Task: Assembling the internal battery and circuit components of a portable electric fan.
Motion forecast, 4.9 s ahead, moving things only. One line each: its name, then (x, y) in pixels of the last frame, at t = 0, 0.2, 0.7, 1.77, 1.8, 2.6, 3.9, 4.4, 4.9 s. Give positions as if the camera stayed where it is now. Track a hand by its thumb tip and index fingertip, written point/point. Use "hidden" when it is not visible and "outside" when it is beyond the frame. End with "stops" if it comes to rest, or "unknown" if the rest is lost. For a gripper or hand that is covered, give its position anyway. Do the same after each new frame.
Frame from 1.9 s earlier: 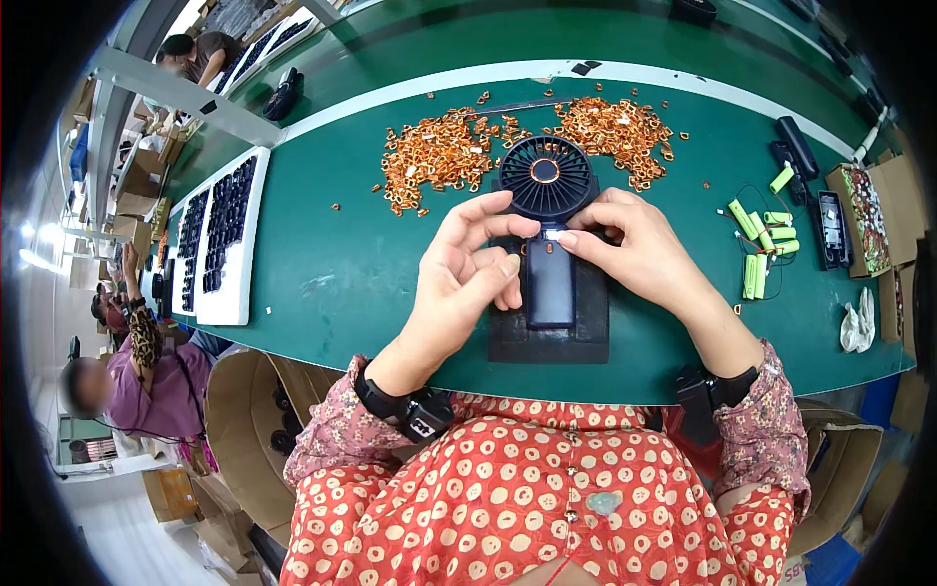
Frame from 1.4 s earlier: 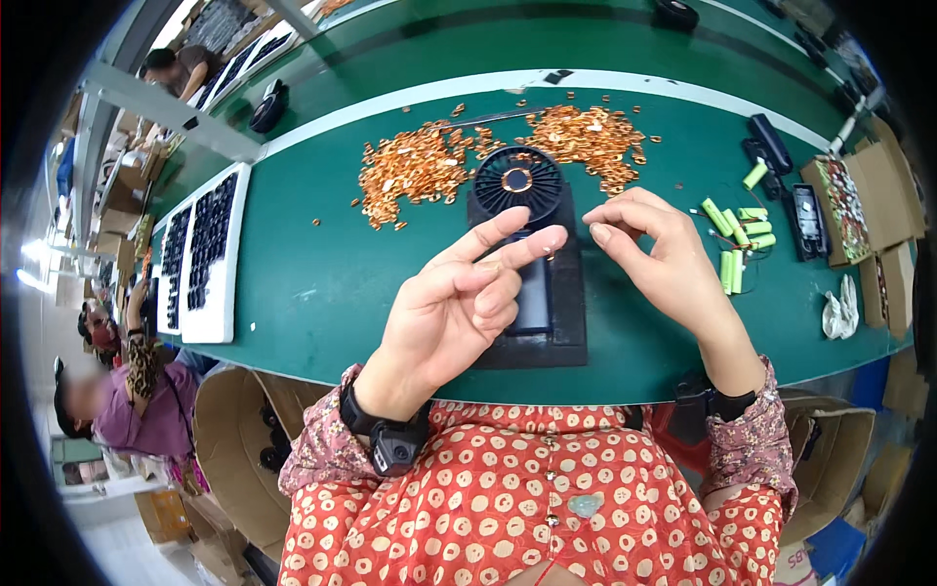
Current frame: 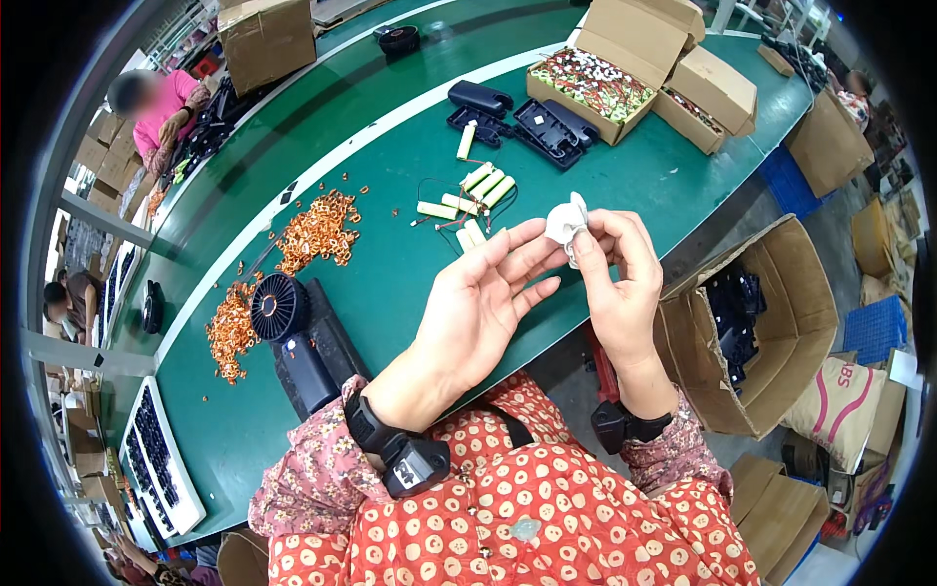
assembled navy handheld fan: (294, 341) (294, 341) (294, 341) (294, 341) (294, 341) (294, 341) (287, 353) stops
white cloth glove: (568, 224) (554, 233) (564, 223) (588, 210) (592, 206) (613, 174) stops
left hand: (504, 228)/(550, 223) (500, 245)/(546, 233) (493, 258)/(554, 244) (307, 307)/(390, 279) (282, 323)/(353, 292) (252, 374)/(297, 340) (313, 379)/(285, 362) (320, 372)/(300, 350) (316, 377)/(307, 363)
right hand: (586, 232)/(593, 223) (561, 242)/(566, 226) (578, 219)/(570, 216) (620, 159)/(614, 162) (627, 155)/(622, 158) (339, 355)/(327, 332) (327, 338)/(335, 313) (331, 359)/(331, 328) (336, 394)/(325, 342)

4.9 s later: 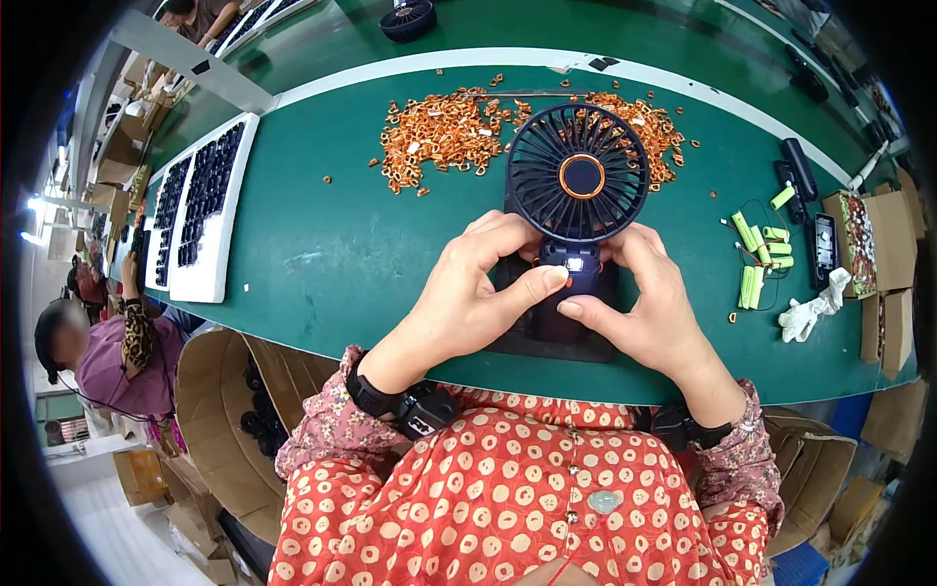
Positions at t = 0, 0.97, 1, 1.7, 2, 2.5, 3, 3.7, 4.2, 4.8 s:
assembled navy handheld fan: (575, 234) (704, 206) (700, 201) (617, 7) (577, 0) (617, 9) (617, 9) (617, 9) (617, 9) hidden
large round cardboard bin of fan heads: (242, 418) (242, 418) (242, 418) (242, 418) (242, 418) (242, 418) (242, 418) (269, 429) (260, 456) (252, 438)
left hand: (569, 279)/(557, 250) (637, 295)/(619, 254) (639, 287)/(621, 252) outside/(572, 8) outside (380, 74)/(372, 60) (330, 288)/(327, 280) (304, 425)/(310, 430) (338, 416)/(346, 427) (313, 424)/(348, 415)
right hand: (570, 309)/(598, 248) (671, 266)/(692, 187) (670, 253)/(689, 184) (644, 19)/(634, 46) (696, 68)/(682, 78) (718, 140)/(699, 142) (683, 283)/(671, 280) (676, 302)/(666, 296) (555, 332)/(536, 325) (287, 402)/(285, 398)

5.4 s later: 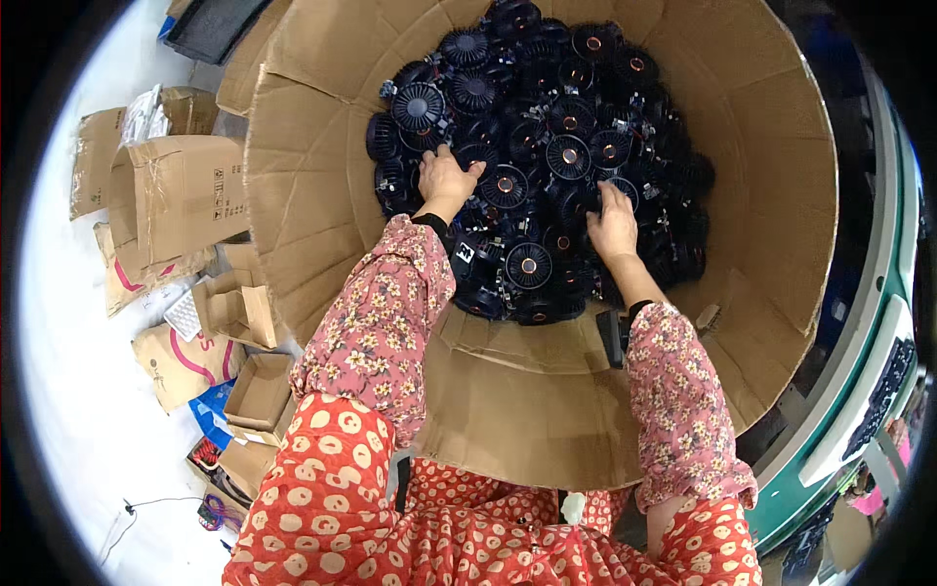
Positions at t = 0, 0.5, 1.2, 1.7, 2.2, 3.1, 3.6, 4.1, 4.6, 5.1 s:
navy round fan head: (529, 265) (520, 252) (468, 220) (553, 252) (790, 568) hidden hidden hidden hidden (779, 486)
navy round fan head: hidden (557, 215) (544, 245) (618, 268) (812, 519) hidden hidden hidden hidden hidden
navy round fan head: hidden hidden hidden hidden hidden (468, 279) (492, 342) (536, 375) (556, 368) (550, 362)
navy round fan head: hidden hidden hidden hidden hidden (606, 327) (590, 322) (581, 314) (584, 310) (590, 275)
left hand: (487, 164)/(450, 145) (540, 249)/(531, 254) (485, 216)/(496, 216) (580, 277)/(594, 252) outside/(812, 562) (512, 328)/(505, 294) (496, 363)/(510, 312) (555, 393)/(548, 351) (571, 391)/(561, 345) (560, 374)/(569, 353)
right hand: (595, 215)/(606, 183) (573, 221)/(583, 188) (553, 243)/(577, 239) (627, 285)/(639, 285) (820, 564)/(821, 546) (591, 361)/(614, 346) (589, 306)/(611, 331) (603, 300)/(596, 316) (608, 299)/(586, 308) (620, 283)/(597, 278)

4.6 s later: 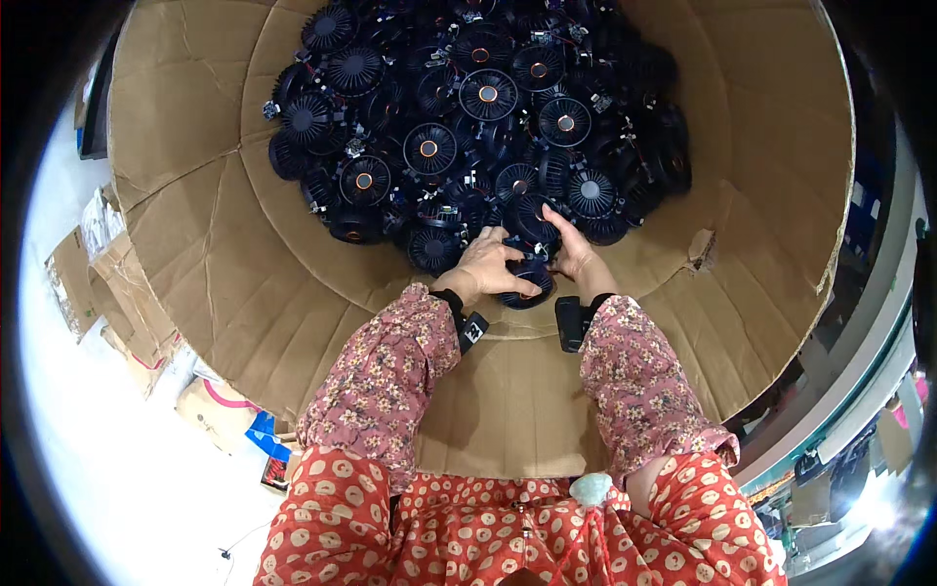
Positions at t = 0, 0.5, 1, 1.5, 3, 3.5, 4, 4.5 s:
navy round fan head: (524, 278) (497, 276) (706, 396) (691, 371) hidden hidden hidden hidden
navy round fan head: (534, 218) (503, 185) (748, 379) (757, 389) hidden hidden hidden hidden
navy round fan head: hidden hidden hidden hidden (472, 158) (480, 163) (524, 146) (535, 154)
navy round fan head: hidden hidden hidden hidden (544, 170) (534, 168) (525, 190) (532, 195)
left hand: (541, 295)/(524, 256) (513, 288)/(521, 266) (711, 434)/(724, 387) (718, 410)/(722, 367) (496, 179)/(478, 154) (489, 189)/(471, 171) (528, 148)/(510, 147) (531, 156)/(528, 169)
right hand: (550, 203)/(539, 214) (542, 192)/(525, 192) (762, 411)/(779, 395) (785, 418)/(785, 393) (564, 169)/(582, 189) (551, 162)/(543, 186) (559, 174)/(534, 198) (565, 179)/(531, 184)

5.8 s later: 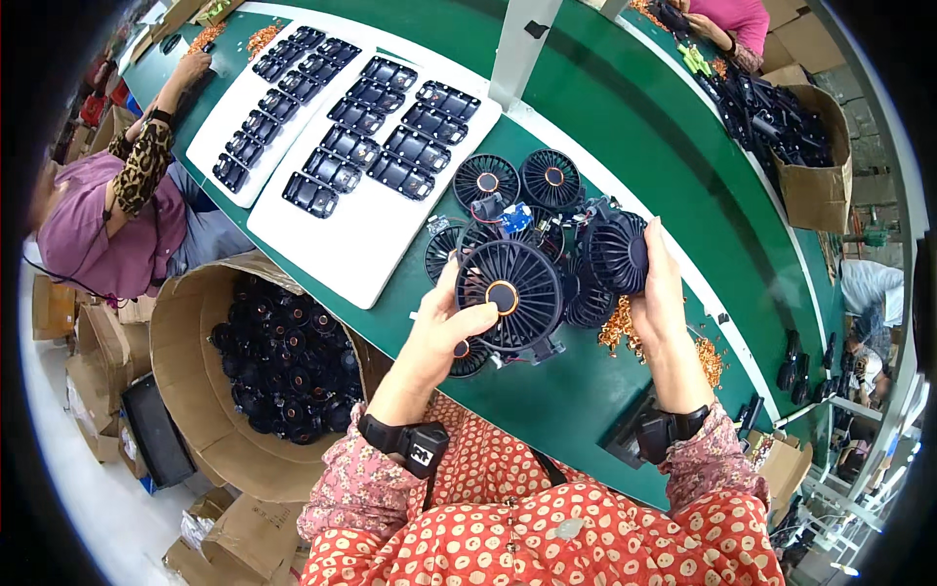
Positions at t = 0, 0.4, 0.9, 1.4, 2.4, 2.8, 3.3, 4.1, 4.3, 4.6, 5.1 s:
navy round fan head: (508, 294) (531, 235) (500, 260) (480, 216) stops
navy round fan head: (618, 252) (609, 244) (594, 224) (559, 210) stops
navy round fan head: hidden hidden hidden hidden (322, 322) (332, 303) (275, 358) (469, 327) (444, 318) (453, 326) (450, 330)
navy round fan head: hidden hidden hidden hidden (364, 294) (349, 306) (291, 336) (604, 276) (609, 265) (608, 272) (531, 347)
left hand: (507, 308)/(510, 266) (530, 249)/(506, 179) (507, 262)/(474, 224) (329, 345)/(328, 339) (338, 314)/(346, 313) (341, 301)/(358, 295) (282, 369)/(293, 356) (477, 347)/(461, 302) (444, 328)/(422, 287) (475, 327)/(443, 301) (500, 310)/(477, 261)
right hand: (663, 220)/(631, 221) (646, 229)/(614, 225) (610, 197)/(617, 186) (506, 345)/(489, 323) (390, 269)/(420, 277) (379, 276)/(401, 284) (316, 332)/(331, 332) (620, 270)/(612, 253) (623, 261)/(620, 248) (632, 255)/(635, 251) (562, 304)/(605, 277)

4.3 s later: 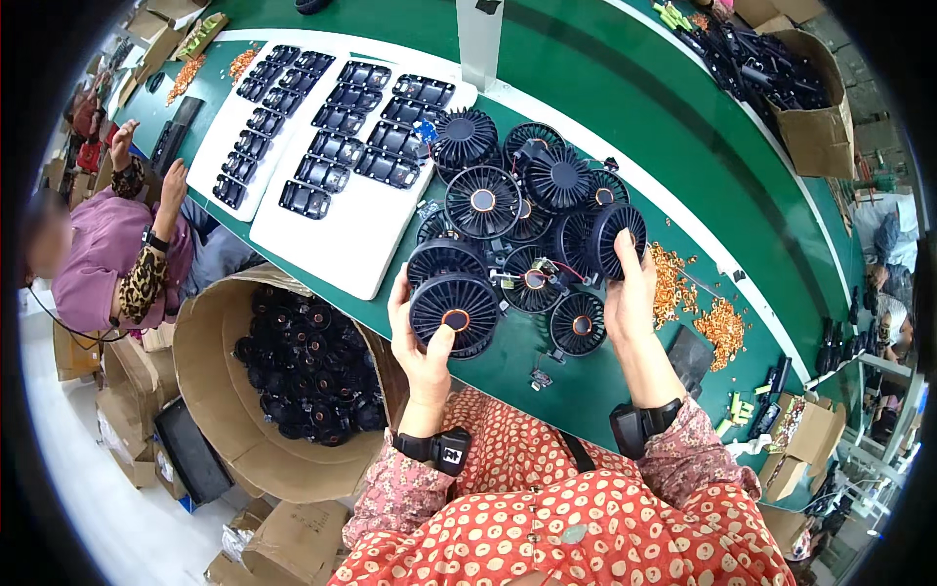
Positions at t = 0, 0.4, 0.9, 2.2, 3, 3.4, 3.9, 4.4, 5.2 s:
navy round fan head: (454, 315) (460, 327) (454, 336) (706, 399) stops
navy round fan head: (616, 240) (615, 247) (545, 334) (734, 323) stops
navy round fan head: hidden hidden hidden (349, 357) (754, 485) (746, 444) (720, 414) (732, 435) (728, 434)
navy fan handle shell: hidden hidden hidden hidden (820, 468) (820, 468) (817, 444) (830, 469) (742, 479)
left hand: (458, 322)/(432, 282) (489, 316)/(454, 295) (512, 296)/(483, 250) (367, 361)/(347, 353) (705, 473)/(756, 489) (709, 437)/(746, 439) (702, 405)/(718, 396) (713, 477)/(734, 463) (717, 446)/(748, 447)
right hand: (631, 232)/(626, 219) (639, 225)/(642, 220) (574, 283)/(615, 250) (570, 417)/(569, 415) (664, 464)/(664, 448) (738, 550)/(742, 532) (821, 438)/(835, 429) (839, 458)/(844, 453) (743, 474)/(753, 466)

